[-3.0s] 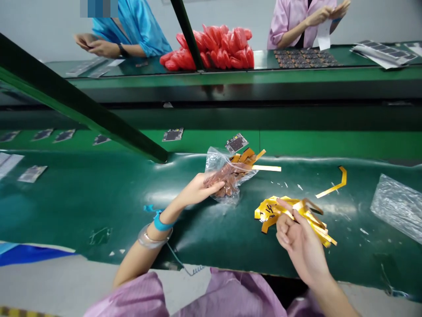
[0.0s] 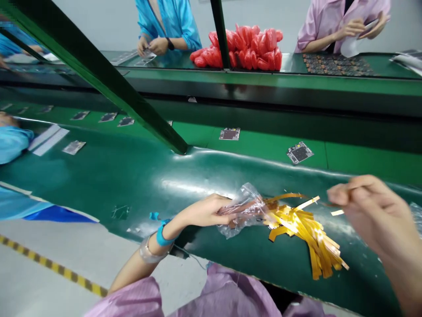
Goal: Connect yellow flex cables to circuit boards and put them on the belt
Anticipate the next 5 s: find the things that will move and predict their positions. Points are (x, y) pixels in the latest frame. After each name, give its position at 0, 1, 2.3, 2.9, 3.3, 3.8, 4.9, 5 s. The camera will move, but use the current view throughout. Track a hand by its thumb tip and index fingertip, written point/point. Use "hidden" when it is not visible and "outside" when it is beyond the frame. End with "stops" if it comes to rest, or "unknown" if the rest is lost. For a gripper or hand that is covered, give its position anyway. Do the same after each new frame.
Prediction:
clear plastic bag: (243, 211) (266, 224) (279, 229) (262, 226) (225, 218) (265, 212) outside outside
bunch of yellow flex cables: (254, 210) (278, 225) (296, 228) (297, 226) (298, 226) (299, 228) (315, 240) (315, 240)
left hand: (235, 217)/(228, 220) (252, 227)/(246, 226) (277, 224)/(280, 221) (264, 224)/(264, 219) (225, 213)/(229, 212) (256, 210)/(261, 206) outside outside
right hand: (354, 190)/(351, 189) (309, 210)/(292, 211) (302, 229)/(287, 224) (300, 239)/(299, 235) (300, 236)/(293, 231) (308, 235)/(302, 218) outside outside

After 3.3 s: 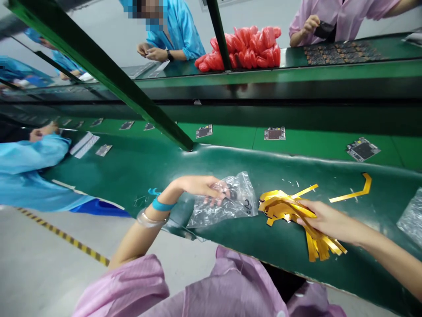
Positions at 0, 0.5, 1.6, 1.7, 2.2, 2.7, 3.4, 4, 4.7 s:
clear plastic bag: (224, 203) (256, 194) outside outside outside outside outside stops
bunch of yellow flex cables: (291, 210) (296, 214) (311, 225) stops
yellow flex cable: (357, 194) (357, 194) (357, 194) (357, 194) (357, 194) (357, 194) (357, 194) (365, 202) (334, 199)
circuit board: (274, 134) (274, 134) (274, 134) (274, 134) (274, 134) (274, 134) (314, 140) (298, 179) (302, 203)
left hand: (224, 199)/(230, 200) (250, 194)/(257, 192) outside outside outside outside (327, 148)/(325, 130) (322, 188)/(305, 175) (303, 202)/(295, 197)
right hand: (294, 220)/(289, 217) (305, 221)/(300, 206) outside outside outside outside outside (356, 168)/(360, 170) (317, 195)/(319, 200)

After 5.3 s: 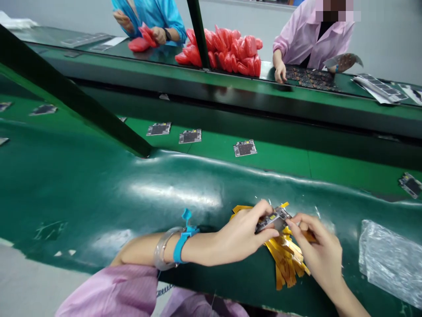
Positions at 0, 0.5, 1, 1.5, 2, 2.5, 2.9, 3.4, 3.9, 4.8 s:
yellow flex cable: (303, 226) (280, 233) (277, 229) (276, 228) (272, 225) (290, 216) (327, 172) stops
circuit board: (274, 220) (251, 227) (252, 226) (253, 224) (252, 225) (268, 217) (333, 153) stops
circuit board: (190, 137) (190, 137) (190, 137) (190, 137) (190, 137) (190, 137) (236, 145) (241, 141) (254, 199) (260, 222)
yellow flex cable: hidden hidden hidden hidden hidden hidden hidden (276, 212) (277, 211) (298, 228)
left hand: (275, 231)/(269, 221) (278, 238)/(266, 229) (277, 235)/(263, 230) (278, 235)/(264, 229) (277, 235)/(264, 231) (275, 194)/(266, 201) (239, 149)/(238, 135) (245, 146)/(241, 139) (268, 198)/(260, 190) (274, 227)/(270, 222)
right hand: (289, 224)/(290, 225) (286, 233)/(283, 226) (286, 233)/(286, 230) (286, 233)/(286, 231) (282, 234)/(281, 233) (286, 218)/(286, 220) (330, 172)/(333, 171) (277, 213)/(277, 216) (279, 217)/(279, 219) (282, 222)/(286, 224)

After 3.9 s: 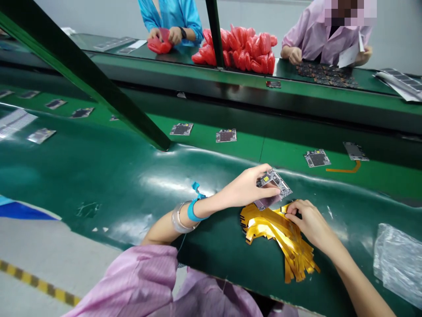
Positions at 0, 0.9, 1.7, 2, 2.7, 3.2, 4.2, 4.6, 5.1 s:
circuit board: (272, 188) (277, 208) (270, 206) (262, 208) (269, 206) (268, 210) (267, 213) (289, 203) (345, 155)
yellow flex cable: (288, 209) (305, 220) (299, 222) (297, 215) (296, 212) (288, 218) (283, 211) (313, 205) (333, 171)
circuit board: (181, 129) (181, 129) (181, 129) (181, 129) (181, 129) (181, 129) (181, 129) (181, 129) (250, 145)
left hand: (280, 193)/(272, 185) (286, 221)/(282, 216) (288, 216)/(283, 209) (295, 210)/(276, 211) (289, 219)/(279, 216) (291, 230)/(281, 225) (286, 234)/(277, 229) (286, 181)/(280, 184) (250, 149)/(252, 137)
right hand: (289, 214)/(289, 217) (294, 218)/(297, 220) (296, 226)/(298, 217) (296, 226)/(298, 217) (296, 228)/(297, 219) (296, 231)/(298, 249) (291, 229)/(297, 255) (300, 210)/(298, 213) (320, 192)/(319, 189)

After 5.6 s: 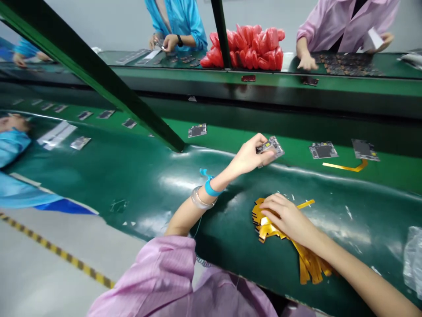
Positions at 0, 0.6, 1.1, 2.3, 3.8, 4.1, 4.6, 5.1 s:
circuit board: (270, 151) (265, 187) (277, 210) (267, 209) (267, 212) (265, 215) (284, 192) (333, 145)
yellow flex cable: hidden (305, 205) (307, 214) (301, 219) (283, 207) (282, 206) (318, 192) (357, 136)
left hand: (272, 154)/(265, 148) (277, 194)/(269, 184) (289, 224)/(274, 216) (291, 219)/(280, 216) (283, 227)/(280, 222) (281, 230)/(282, 225) (303, 194)/(298, 191) (275, 129)/(273, 124)
right hand: (264, 211)/(260, 213) (297, 199)/(297, 199) (299, 216)/(300, 219) (312, 224)/(313, 236) (284, 225)/(291, 239) (281, 224)/(288, 238) (333, 207)/(318, 206) (329, 211)/(322, 209)

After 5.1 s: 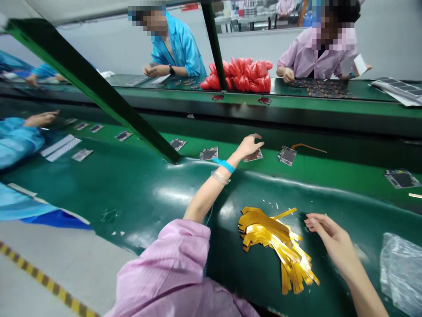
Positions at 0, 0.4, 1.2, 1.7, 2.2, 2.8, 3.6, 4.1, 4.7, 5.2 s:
circuit board: (209, 154) (217, 154) (238, 167) (263, 214) (258, 217) (258, 223) (255, 223) (255, 154) (260, 155) (260, 155)
yellow flex cable: hidden hidden (249, 208) (299, 223) (284, 219) (279, 226) (271, 218) (277, 146) stops
left hand: (263, 143)/(262, 138) (215, 163)/(218, 148) (255, 175)/(247, 166) (274, 225)/(266, 216) (277, 220)/(267, 214) (275, 229)/(262, 225) (274, 228)/(258, 225) (262, 151)/(261, 144) (213, 147)/(216, 140) (202, 145)/(202, 140)
right hand: (310, 219)/(306, 218) (286, 223)/(282, 225) (248, 212)/(248, 216) (283, 218)/(285, 220) (297, 226)/(288, 204) (284, 227)/(287, 231) (276, 230)/(278, 236) (297, 211)/(297, 203) (243, 219)/(241, 224) (272, 215)/(270, 215)

